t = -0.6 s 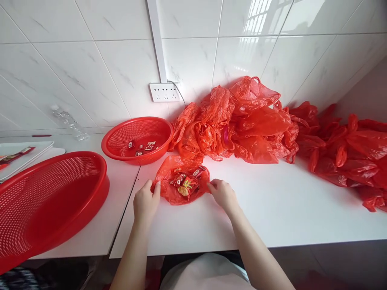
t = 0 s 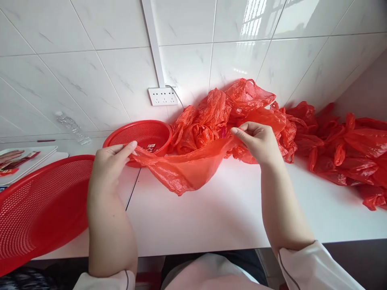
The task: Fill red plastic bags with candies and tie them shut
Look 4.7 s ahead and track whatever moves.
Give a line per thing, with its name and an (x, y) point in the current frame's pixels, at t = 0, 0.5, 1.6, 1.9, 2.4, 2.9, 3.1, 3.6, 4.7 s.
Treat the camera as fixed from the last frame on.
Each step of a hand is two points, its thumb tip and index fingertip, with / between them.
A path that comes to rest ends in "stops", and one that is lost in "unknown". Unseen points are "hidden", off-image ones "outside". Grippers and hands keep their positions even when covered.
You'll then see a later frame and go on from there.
red plastic bag: (183, 168) (194, 176) (185, 181) (186, 186) (196, 178) (184, 183) (186, 181) (184, 168) (199, 183)
left hand: (137, 144)/(136, 153) (186, 148)/(183, 130) (158, 136)/(156, 126) (153, 133)/(152, 127) (197, 177)/(195, 158) (194, 149)/(195, 171) (190, 146)/(185, 171) (182, 143)/(193, 150) (190, 168)/(197, 167)
right hand: (234, 127)/(241, 136) (218, 134)/(213, 138) (215, 181)/(210, 183) (205, 188)/(199, 158) (212, 161)/(200, 156) (199, 161)/(193, 154) (200, 158)/(200, 158) (206, 169)/(205, 171) (211, 166)/(203, 165)

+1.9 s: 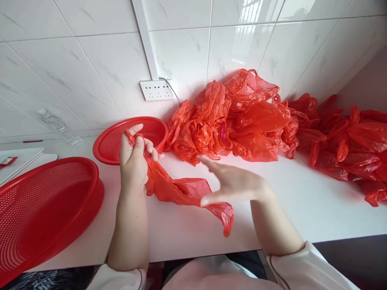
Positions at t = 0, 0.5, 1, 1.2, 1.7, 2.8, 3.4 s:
red plastic bag: (184, 191) (194, 182) (182, 188) (184, 185) (181, 171) (198, 187) (203, 192)
left hand: (144, 135)/(142, 127) (196, 182)/(193, 160) (192, 151)/(193, 175) (187, 148)/(182, 176) (178, 144)/(191, 151) (187, 172)/(195, 170) (194, 168)/(199, 181)
right hand: (205, 194)/(197, 160) (213, 163)/(199, 159) (197, 164)/(190, 156) (198, 161)/(199, 161) (206, 174)/(205, 177) (211, 169)/(202, 168) (221, 161)/(215, 161)

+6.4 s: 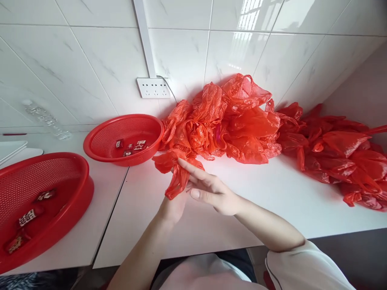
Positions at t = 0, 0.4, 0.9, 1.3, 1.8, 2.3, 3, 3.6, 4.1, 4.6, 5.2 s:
red plastic colander basket: (124, 139) (124, 139) (124, 139) (124, 139) (124, 139) (124, 139) (124, 139) (125, 142) (140, 119) (177, 123) (180, 132)
red plastic bag: (177, 169) (186, 170) (196, 190) (199, 202) (191, 196) (185, 196) (175, 201) (169, 203) (169, 203) (172, 201) (184, 193)
left hand: (187, 175)/(195, 166) (179, 176)/(173, 182) (169, 191)/(175, 179) (171, 186)/(183, 178) (175, 206)/(168, 217) (161, 204)/(170, 189) (156, 200)/(164, 186) (137, 161)/(140, 160) (157, 174)/(166, 167) (144, 196)/(137, 202) (158, 178)/(157, 179)
right hand: (194, 194)/(178, 160) (205, 163)/(209, 167) (229, 148)/(228, 155) (206, 186)/(195, 190) (202, 201)/(199, 193) unknown

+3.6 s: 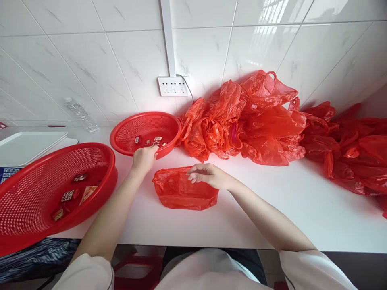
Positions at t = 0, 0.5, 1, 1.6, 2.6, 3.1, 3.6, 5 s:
red plastic colander basket: (56, 193) (56, 193) (56, 193) (56, 193) (45, 195) (96, 152) hidden (151, 129)
red plastic colander basket: (146, 135) (163, 112) (195, 118) (198, 127) (271, 82) (219, 87) (38, 216) (51, 202)
red plastic bag: (185, 189) (185, 189) (188, 190) (198, 186) (199, 180) stops
left hand: (155, 153)/(157, 152) (174, 166)/(182, 160) (161, 185)/(154, 190) (172, 170)/(172, 171) (124, 175)/(109, 168) (142, 157)/(134, 149) unknown
right hand: (191, 175)/(188, 176) (191, 152)/(188, 154) (227, 154)/(224, 154) (237, 161)/(242, 167) (268, 148)/(279, 141) (245, 139)/(246, 135) (124, 193)/(121, 184) (235, 157)/(235, 159)

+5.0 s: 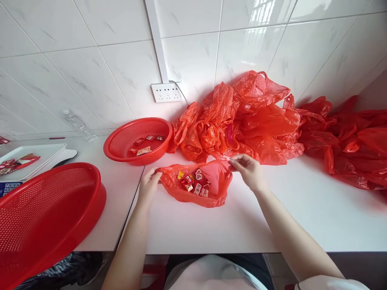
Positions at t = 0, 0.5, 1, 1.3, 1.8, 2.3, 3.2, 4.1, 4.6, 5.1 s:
red plastic colander basket: (47, 217) (55, 211) (70, 195) (71, 199) stops
red plastic bag: (196, 183) (199, 180) (199, 180) (200, 182) (199, 167) (207, 177) (199, 175) (209, 176) (212, 180) (207, 189)
left hand: (163, 170)/(165, 169) (108, 191)/(88, 197) (121, 184)/(110, 177) (175, 167)/(168, 163) (157, 137)/(163, 125) (208, 139)/(206, 151) (201, 146)/(209, 156) (182, 163)/(189, 155) (195, 188)/(193, 162) unknown
right hand: (231, 160)/(232, 161) (235, 162)/(234, 161) (232, 171)/(228, 169) (219, 173)/(224, 173) (247, 128)/(245, 130) (207, 143)/(198, 141) (219, 169)/(213, 166) (239, 146)/(238, 146) (239, 156)/(233, 152) (212, 187)/(215, 186)

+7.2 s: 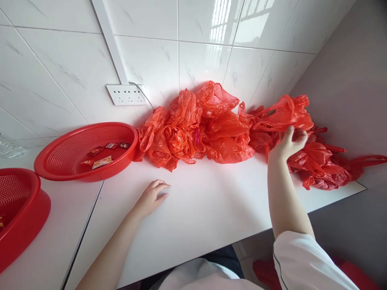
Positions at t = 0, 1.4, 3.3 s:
red plastic bag: (284, 115) (173, 208) (169, 195)
left hand: (167, 193)/(171, 187) (152, 235)/(165, 233) (154, 211)/(154, 185)
right hand: (292, 128)/(291, 129) (195, 174)/(189, 178) (185, 199)/(181, 189)

